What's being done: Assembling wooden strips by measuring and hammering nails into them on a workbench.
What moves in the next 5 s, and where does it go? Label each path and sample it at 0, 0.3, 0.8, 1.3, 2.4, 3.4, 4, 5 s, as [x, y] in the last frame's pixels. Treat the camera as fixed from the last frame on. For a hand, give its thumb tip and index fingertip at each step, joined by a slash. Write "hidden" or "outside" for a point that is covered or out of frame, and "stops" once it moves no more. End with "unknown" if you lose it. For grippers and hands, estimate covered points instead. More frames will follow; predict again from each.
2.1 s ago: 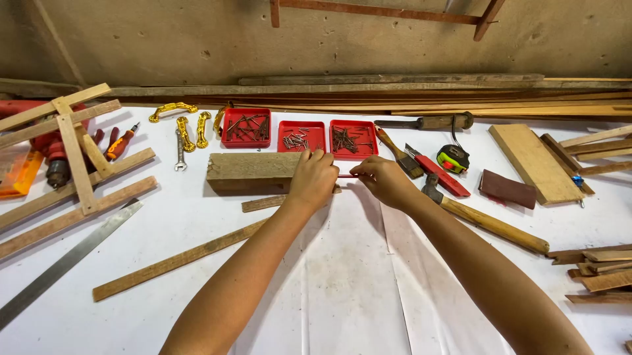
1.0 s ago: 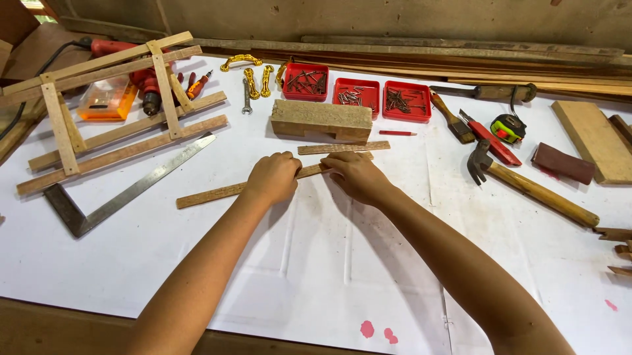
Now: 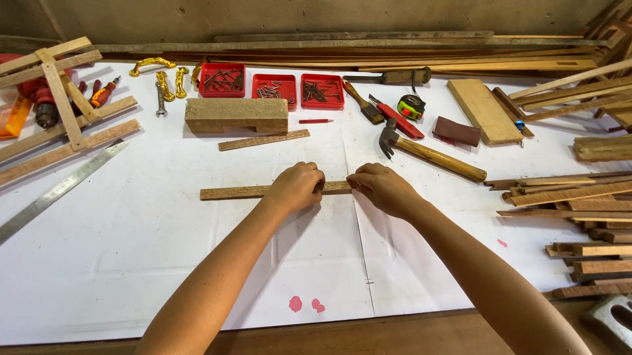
short wooden strip: [264, 140] [264, 140] [267, 133] [255, 137] [296, 205] [306, 211] stops
thick wooden block: [237, 114] [237, 114] [237, 114] [237, 114] [237, 114] [235, 105] [255, 119] [298, 161]
left hand: [315, 195]/[316, 190] [316, 186]/[315, 173] [255, 136]/[244, 133] [250, 139]/[245, 137] [274, 201]/[280, 204] [235, 104]/[217, 66] [240, 136]/[239, 102] [289, 180]/[287, 144]
right hand: [354, 188]/[348, 181] [350, 184]/[342, 168] [279, 135]/[265, 125] [261, 137]/[258, 133] [313, 200]/[307, 199] [251, 109]/[239, 76] [264, 133]/[253, 98] [314, 178]/[303, 140]

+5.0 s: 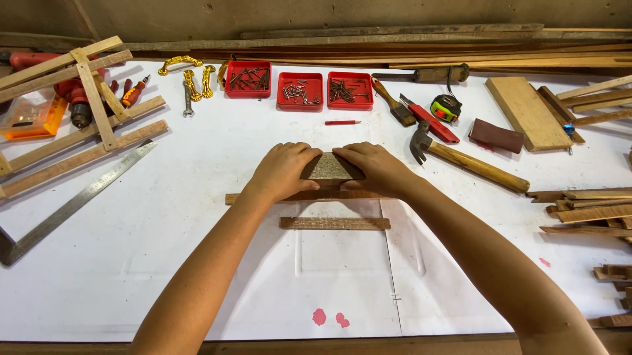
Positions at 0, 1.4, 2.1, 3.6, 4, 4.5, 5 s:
long wooden strip: [321, 195] [334, 167] [333, 149] [341, 157] [341, 157] [343, 151] [344, 144]
short wooden strip: [335, 224] [335, 224] [335, 224] [326, 220] [334, 216] [313, 204] [312, 198]
left hand: [318, 191]/[317, 152] [301, 174]/[301, 167] [277, 148]/[283, 147] [305, 230]/[294, 223] [297, 215]/[298, 209] [274, 152]/[277, 145] [282, 153]/[283, 145]
right hand: [345, 189]/[334, 149] [345, 175]/[339, 164] [336, 154]/[329, 143] [311, 229]/[314, 221] [310, 219]/[307, 212] [298, 179]/[295, 144] [299, 164]/[301, 146]

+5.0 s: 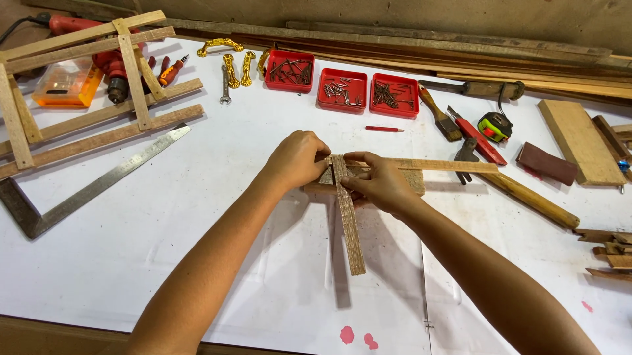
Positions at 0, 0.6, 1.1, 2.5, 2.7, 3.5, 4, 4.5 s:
long wooden strip: [393, 164] [397, 161] [399, 163] [407, 170] stops
short wooden strip: [348, 214] [341, 213] [332, 215] [325, 215] [320, 215] [334, 218] [332, 217] [325, 218]
left hand: [325, 164]/[326, 155] [331, 161]/[335, 153] [331, 163]/[334, 153] [329, 163]/[328, 152] [328, 163]/[327, 152] [339, 164]/[338, 154] [321, 158]/[325, 152] [330, 164]/[328, 156]

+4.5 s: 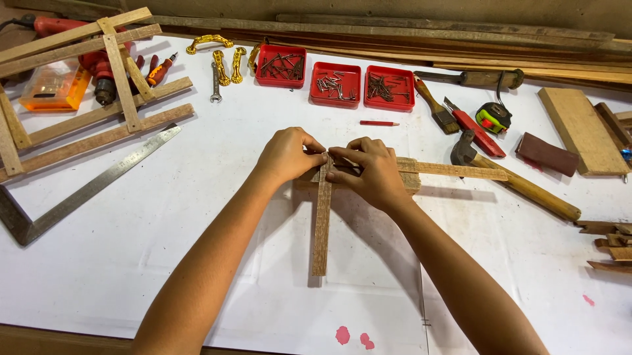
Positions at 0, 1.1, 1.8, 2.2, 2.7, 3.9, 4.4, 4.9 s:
long wooden strip: [401, 166] [399, 165] [399, 164] [401, 163] [393, 163] [387, 183] stops
short wooden strip: [322, 215] [319, 214] [319, 208] [317, 208] [310, 201] [301, 237] stops
left hand: [324, 160]/[321, 152] [321, 158]/[319, 155] [326, 157]/[319, 157] [326, 159]/[321, 158] [339, 185]/[335, 179] [370, 81]/[371, 77] [357, 78]/[361, 79] [359, 81]/[360, 82]
right hand: [327, 179]/[333, 151] [327, 183]/[333, 147] [329, 184]/[332, 155] [332, 184]/[336, 156] [361, 205]/[364, 180] [392, 80]/[389, 76] [372, 86]/[372, 83] [383, 94]/[385, 90]

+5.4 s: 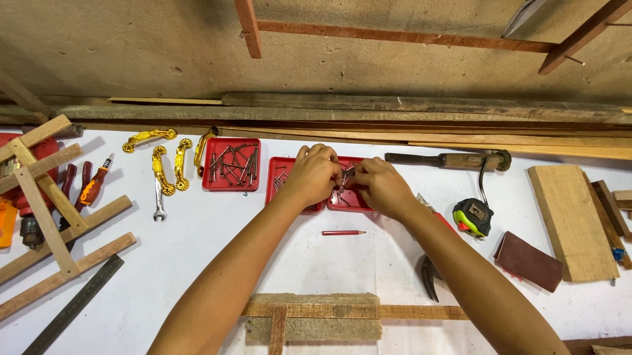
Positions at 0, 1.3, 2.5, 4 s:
short wooden strip: [276, 332] [276, 332] [276, 332] [289, 340]
small metal nail: hidden hidden [357, 219] outside
left hand: [334, 185]/[337, 186] [337, 193]/[341, 193] [362, 228]/[357, 221] outside
right hand: [359, 189]/[350, 186] [358, 195]/[356, 189] [366, 230]/[369, 219] outside

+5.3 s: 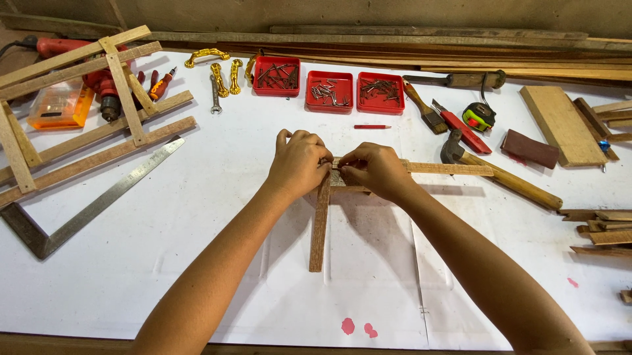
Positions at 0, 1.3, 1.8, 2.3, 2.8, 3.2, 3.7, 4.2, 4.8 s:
short wooden strip: [320, 216] [320, 197] [320, 197] [320, 197] [320, 197] [320, 197] [320, 197] [316, 213] [320, 215]
claw hammer with wooden handle: [497, 176] [506, 181] [530, 170] [524, 171] [435, 205] [397, 212] [386, 218] stops
small metal nail: [338, 169] [352, 181] [352, 181] [352, 181] hidden hidden hidden hidden hidden
left hand: [328, 168]/[327, 163] [511, 185]/[506, 175] [546, 183]/[530, 165] [543, 191]/[531, 170] [431, 225]/[420, 204] [383, 228]/[380, 215] [365, 206]/[361, 204] [319, 152]/[323, 149] [315, 157]/[318, 154]
right hand: [343, 170]/[342, 164] [531, 186]/[532, 180] [558, 190]/[564, 173] [549, 189]/[550, 165] [430, 224]/[436, 198] [386, 228]/[390, 209] [373, 209]/[370, 202] [343, 178]/[342, 173] [330, 160]/[328, 154]

